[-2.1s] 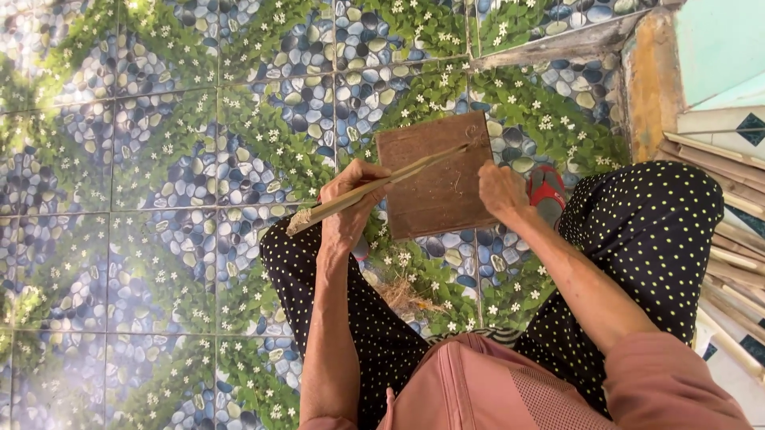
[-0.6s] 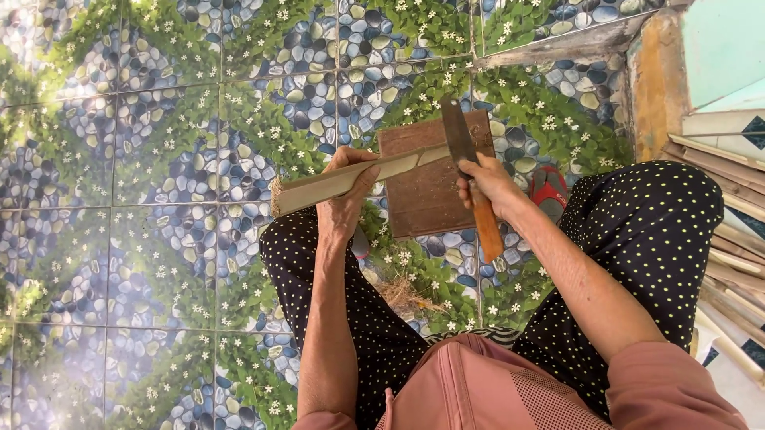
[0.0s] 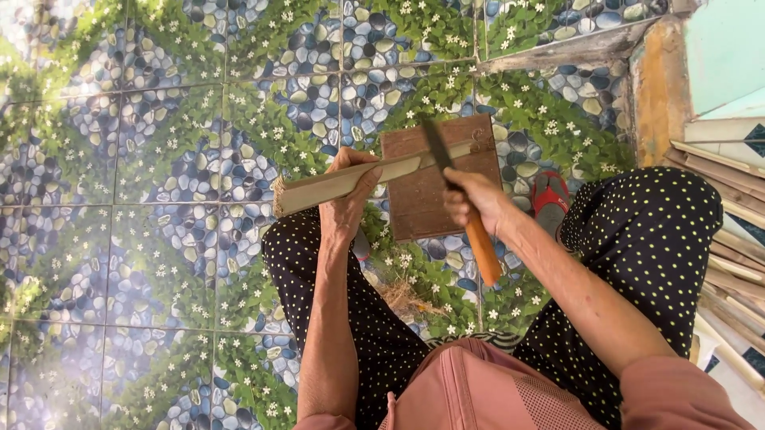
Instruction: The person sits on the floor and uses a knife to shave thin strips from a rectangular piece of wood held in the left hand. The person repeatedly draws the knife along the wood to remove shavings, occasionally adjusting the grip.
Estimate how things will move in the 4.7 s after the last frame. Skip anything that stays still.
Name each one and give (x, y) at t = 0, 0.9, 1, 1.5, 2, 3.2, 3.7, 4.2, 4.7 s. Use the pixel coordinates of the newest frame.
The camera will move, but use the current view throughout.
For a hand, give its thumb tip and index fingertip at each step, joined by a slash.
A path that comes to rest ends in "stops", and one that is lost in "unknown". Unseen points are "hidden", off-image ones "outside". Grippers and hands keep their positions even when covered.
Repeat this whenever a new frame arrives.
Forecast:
knife with orange handle: (458, 191) (462, 195) (462, 196) (476, 179) (459, 189) (448, 196) (447, 199) (447, 196) (435, 175)
left hand: (378, 162)/(376, 159) (379, 172)/(377, 167) (382, 173)/(380, 169) (388, 179)/(384, 168) (374, 182)/(368, 178) (371, 183)/(368, 178) (376, 186)/(374, 182) (373, 172)/(371, 169) (369, 172)/(350, 157)
right hand: (448, 171)/(451, 182) (447, 179)/(454, 192) (447, 180)/(454, 193) (465, 159)/(467, 174) (446, 176)/(453, 186) (436, 182)/(445, 192) (440, 184)/(449, 197) (438, 177)/(449, 190) (442, 184)/(434, 169)

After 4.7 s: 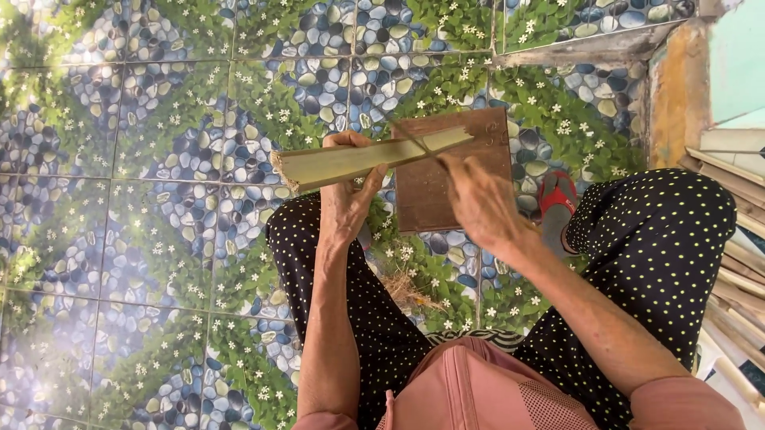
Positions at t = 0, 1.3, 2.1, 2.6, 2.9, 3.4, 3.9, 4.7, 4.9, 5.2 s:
knife with orange handle: (448, 170) (471, 169) (466, 173) (461, 170) (463, 170) (469, 172) (463, 175) (476, 170) (492, 177) (497, 176)
left hand: (384, 161)/(365, 144) (385, 165)/(376, 161) (385, 166)/(380, 164) (386, 166)/(382, 164) (387, 169)/(385, 170) (378, 165)/(374, 161) (375, 163)/(372, 154) (380, 166)/(377, 157) (381, 168)/(378, 159) (368, 158)/(368, 146)
right hand: (455, 178)/(448, 163) (462, 177)/(467, 182) (465, 191)/(463, 188) (460, 184)/(461, 180) (460, 182)/(462, 185) (469, 177)/(474, 184) (463, 186)/(465, 185) (476, 182)/(480, 190) (493, 195)/(496, 201) (493, 185)/(497, 192)

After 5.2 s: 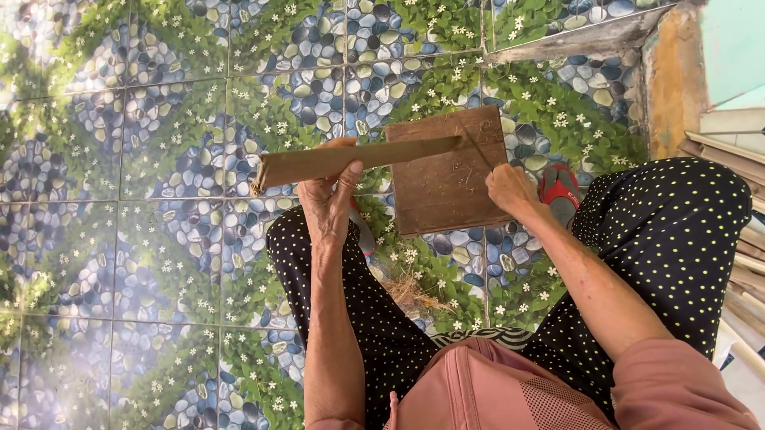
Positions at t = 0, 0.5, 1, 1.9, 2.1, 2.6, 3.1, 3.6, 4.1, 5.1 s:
split bamboo strip: (360, 158) (360, 158) (365, 171) (307, 154) (321, 153) (351, 152) (358, 153) (355, 152) (347, 154) (345, 153)
knife with orange handle: (494, 172) (481, 162) (496, 163) (482, 192) (518, 182) (480, 175) (449, 178) (450, 173) (454, 175) (436, 182)
left hand: (359, 161)/(357, 149) (359, 162)/(352, 145) (370, 179)/(371, 167) (308, 153)/(300, 148) (320, 153)/(313, 145) (351, 152)/(341, 144) (356, 154)/(347, 145) (354, 149)/(345, 144) (352, 156)/(335, 133) (348, 154)/(322, 141)
right hand: (490, 181)/(495, 188) (479, 163)/(477, 161) (494, 161)/(492, 169) (476, 189)/(479, 184) (510, 175)/(516, 169) (470, 161)/(475, 167) (442, 164)/(445, 172) (440, 162)/(441, 172) (444, 164)/(444, 172) (433, 171)/(432, 181)

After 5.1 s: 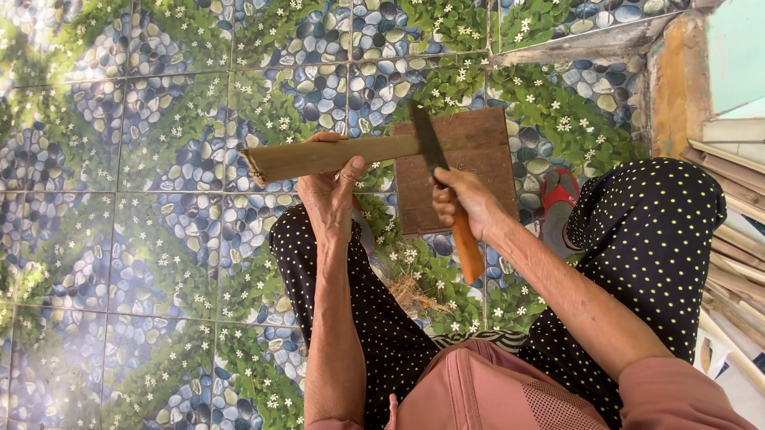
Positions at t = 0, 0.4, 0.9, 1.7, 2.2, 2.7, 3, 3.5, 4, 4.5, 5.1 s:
split bamboo strip: (355, 152) (353, 152) (354, 156) (347, 159) (367, 153) (385, 161) (385, 166) (364, 161) (365, 156) (571, 122) (440, 121)
knife with orange handle: (443, 184) (438, 184) (441, 186) (446, 186) (460, 178) (470, 176) (476, 181) (463, 183) (519, 161) (724, 108) (559, 124)
left hand: (358, 153)/(332, 139) (358, 153)/(333, 141) (358, 152)/(331, 146) (348, 150)/(326, 151) (362, 155)/(354, 132) (381, 171)/(381, 159) (384, 174)/(383, 163) (369, 152)/(348, 149) (334, 150)/(334, 143) (353, 165)/(368, 148) (448, 149)/(440, 149)
right hand: (441, 172)/(439, 182) (433, 176)/(433, 186) (438, 176)/(435, 187) (438, 176)/(435, 187) (455, 184)/(453, 175) (474, 197)/(467, 181) (480, 199)/(478, 190) (464, 193)/(461, 188) (506, 148)/(508, 171) (754, 60)/(724, 69) (509, 112)/(499, 120)

